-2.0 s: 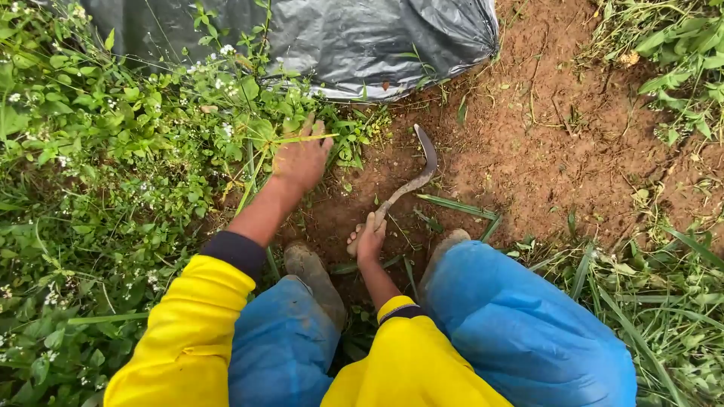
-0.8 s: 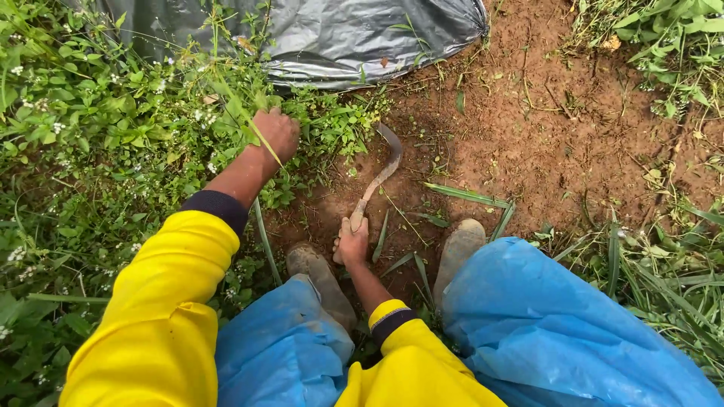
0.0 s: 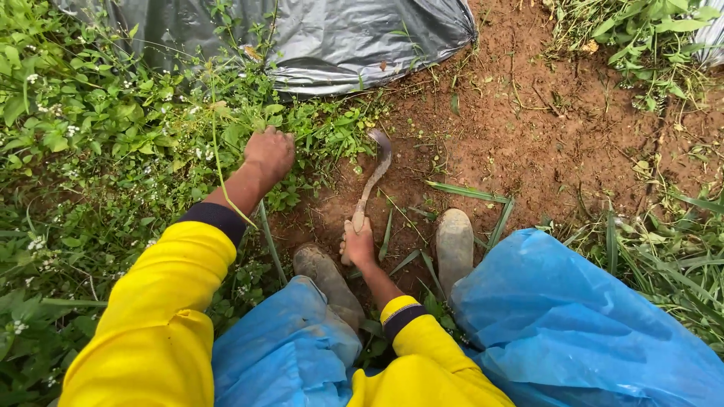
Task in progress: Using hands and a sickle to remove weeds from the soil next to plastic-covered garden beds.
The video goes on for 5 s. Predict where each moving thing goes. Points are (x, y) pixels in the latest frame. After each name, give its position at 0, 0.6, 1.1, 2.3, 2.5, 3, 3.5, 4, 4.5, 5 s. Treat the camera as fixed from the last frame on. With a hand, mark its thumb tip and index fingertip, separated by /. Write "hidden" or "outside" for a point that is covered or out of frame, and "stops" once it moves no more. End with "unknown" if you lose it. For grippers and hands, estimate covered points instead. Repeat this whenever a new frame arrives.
curved metal sickle with wooden handle: (372, 182) (369, 183) (374, 187) (418, 192) (365, 189) (370, 182) (380, 188) (384, 185) (440, 193) (413, 188)
left hand: (290, 149)/(283, 151) (283, 150)/(281, 148) (282, 160)/(292, 133) (286, 171)/(289, 143) (281, 167)/(286, 143) (280, 168)/(287, 144) (283, 176)/(283, 147) stops
right hand: (348, 221)/(352, 218) (344, 223)/(347, 223) (344, 227)/(350, 226) (373, 216)/(379, 215) (341, 230)/(357, 222) (350, 224)/(369, 215) (353, 225)/(361, 220) (354, 225)/(369, 223) (391, 216)/(413, 218) (375, 223)/(394, 214)

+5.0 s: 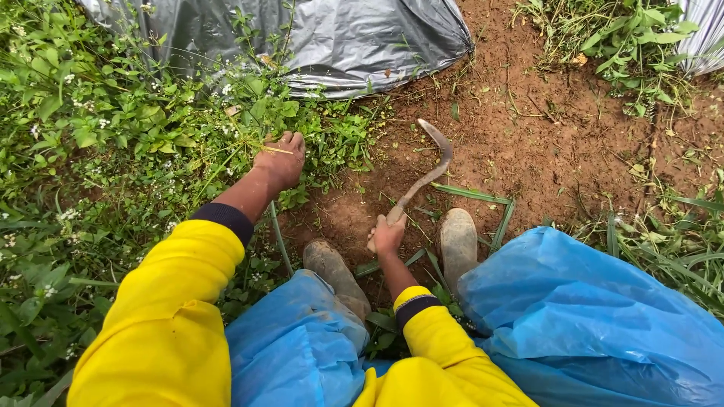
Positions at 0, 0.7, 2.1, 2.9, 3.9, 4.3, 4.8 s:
curved metal sickle with wooden handle: (419, 184) (418, 128) (357, 189) (381, 171) (419, 181) (434, 166) (424, 139)
left hand: (296, 166)/(298, 147) (323, 89)/(313, 94) (314, 142)/(313, 132) (304, 158)/(305, 158) (364, 143)/(377, 122) (403, 116)/(410, 90) (397, 113)/(394, 118)
right hand: (382, 218)/(401, 210) (375, 157)/(386, 152) (341, 224)/(350, 218) (359, 207)/(364, 206) (380, 202)/(382, 206) (398, 185)/(400, 189) (397, 167)/(399, 168)

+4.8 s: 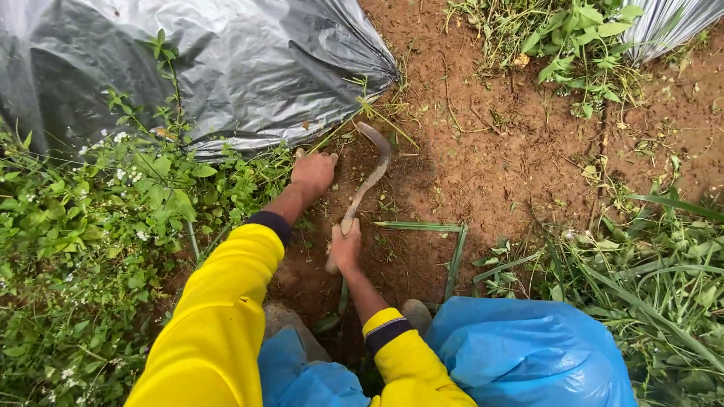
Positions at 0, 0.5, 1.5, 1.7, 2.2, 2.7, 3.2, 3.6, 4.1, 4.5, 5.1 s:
curved metal sickle with wooden handle: (362, 191) (351, 202) (379, 225) (309, 243) (308, 262) (339, 218) (359, 221) (303, 245) (298, 257) (338, 225) (303, 231)
left hand: (330, 165)/(329, 168) (314, 178)/(317, 180) (264, 248)/(267, 239) (277, 272)/(279, 248) (302, 230)/(307, 202) (240, 241)/(227, 216) (235, 244)/(226, 223) (231, 238)/(228, 232) (231, 240)/(229, 239) (231, 243)/(228, 246) (229, 239)/(229, 238)
right hand: (337, 227)/(340, 226) (328, 242)/(344, 234) (338, 251)/(353, 249) (305, 285)/(310, 283) (305, 292)/(311, 286) (308, 257)/(315, 251) (320, 247)/(343, 242) (297, 289)/(304, 297) (295, 305)/(299, 303) (306, 264)/(311, 263) (294, 283)/(304, 271)

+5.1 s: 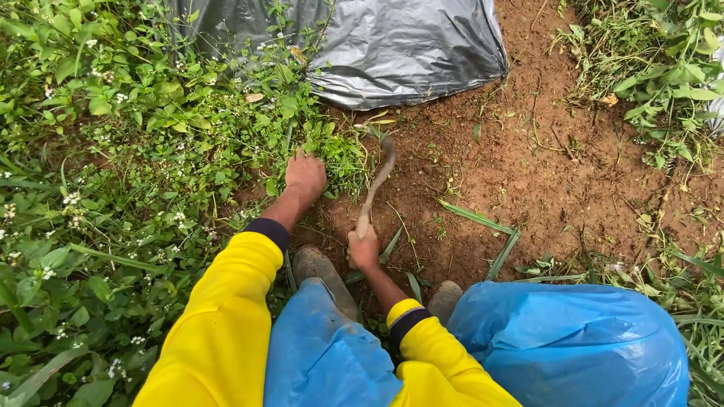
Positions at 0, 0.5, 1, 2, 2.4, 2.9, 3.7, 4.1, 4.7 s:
curved metal sickle with wooden handle: (374, 189) (437, 198) (421, 198) (390, 205) (385, 212) (363, 220) (365, 223) (397, 212) (392, 209)
left hand: (319, 169)/(314, 170) (321, 170)/(313, 171) (319, 171)/(314, 171) (320, 171)/(320, 170) (323, 170)/(321, 170) (316, 170)/(316, 168) (348, 202)/(349, 167) (357, 195)/(346, 159) (306, 213)/(305, 178)
right hand: (353, 233)/(361, 227) (390, 223)/(396, 220) (382, 231)/(388, 228) (365, 253)/(378, 245) (364, 257)/(381, 250) (355, 264)/(367, 250) (360, 265)/(374, 254) (376, 250)/(384, 246) (371, 251)/(377, 255)

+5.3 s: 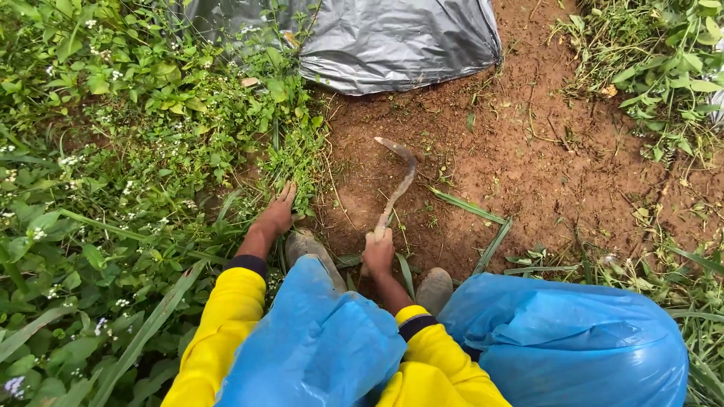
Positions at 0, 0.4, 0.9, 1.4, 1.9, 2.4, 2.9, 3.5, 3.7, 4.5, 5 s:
curved metal sickle with wooden handle: (395, 197) (373, 202) (367, 205) (371, 205) (345, 223) (414, 189) (381, 167) (362, 133) (367, 141) (355, 166) (358, 167)
left hand: (300, 217)/(295, 186) (301, 213)/(296, 187) (300, 212)/(297, 188) (301, 212)/(298, 187) (299, 212)/(297, 187) (293, 196)/(283, 186) (339, 119)/(327, 90) (309, 126)/(302, 119) (311, 123)/(305, 120) (303, 130)/(304, 129) (305, 130)/(305, 135)
right hand: (370, 233)/(376, 235) (356, 242)/(362, 243) (355, 247)/(359, 246) (354, 247)/(371, 239) (348, 265)/(359, 255) (386, 218)/(387, 224) (359, 205)/(358, 209) (362, 170)/(371, 167) (360, 172)/(370, 169) (355, 203)/(363, 199) (352, 211)/(360, 209)

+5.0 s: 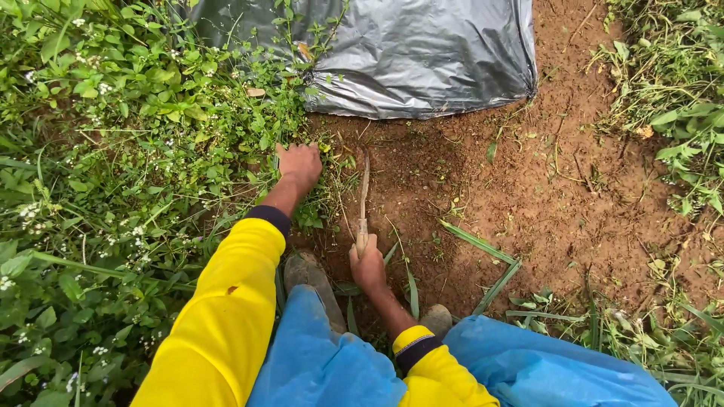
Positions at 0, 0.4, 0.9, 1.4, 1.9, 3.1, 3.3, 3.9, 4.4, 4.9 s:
curved metal sickle with wooden handle: (364, 200) (415, 173) (396, 168) (365, 198) (354, 203) (366, 188) (348, 209) (339, 213) (324, 232) (360, 213)
bunch of small green weeds: (324, 181) (324, 181) (323, 176) (326, 179) (322, 184) (327, 189) (318, 197) (304, 207) (289, 213) (296, 215)
left hand: (312, 154)/(311, 156) (314, 153)/(311, 152) (312, 150)/(307, 153) (313, 160)/(310, 171) (314, 166)/(312, 180) (319, 180)/(316, 193) (307, 185)/(304, 193) (291, 196)/(288, 205) (277, 205)/(276, 215) (284, 211)/(282, 219)
right hand: (353, 247)/(362, 245) (371, 213)/(380, 217) (365, 217)/(375, 217) (356, 244)/(365, 243) (342, 249)/(353, 238) (347, 240)/(354, 229) (342, 263)/(343, 258) (337, 263)/(343, 249) (328, 276)/(332, 265) (343, 266)/(357, 250)

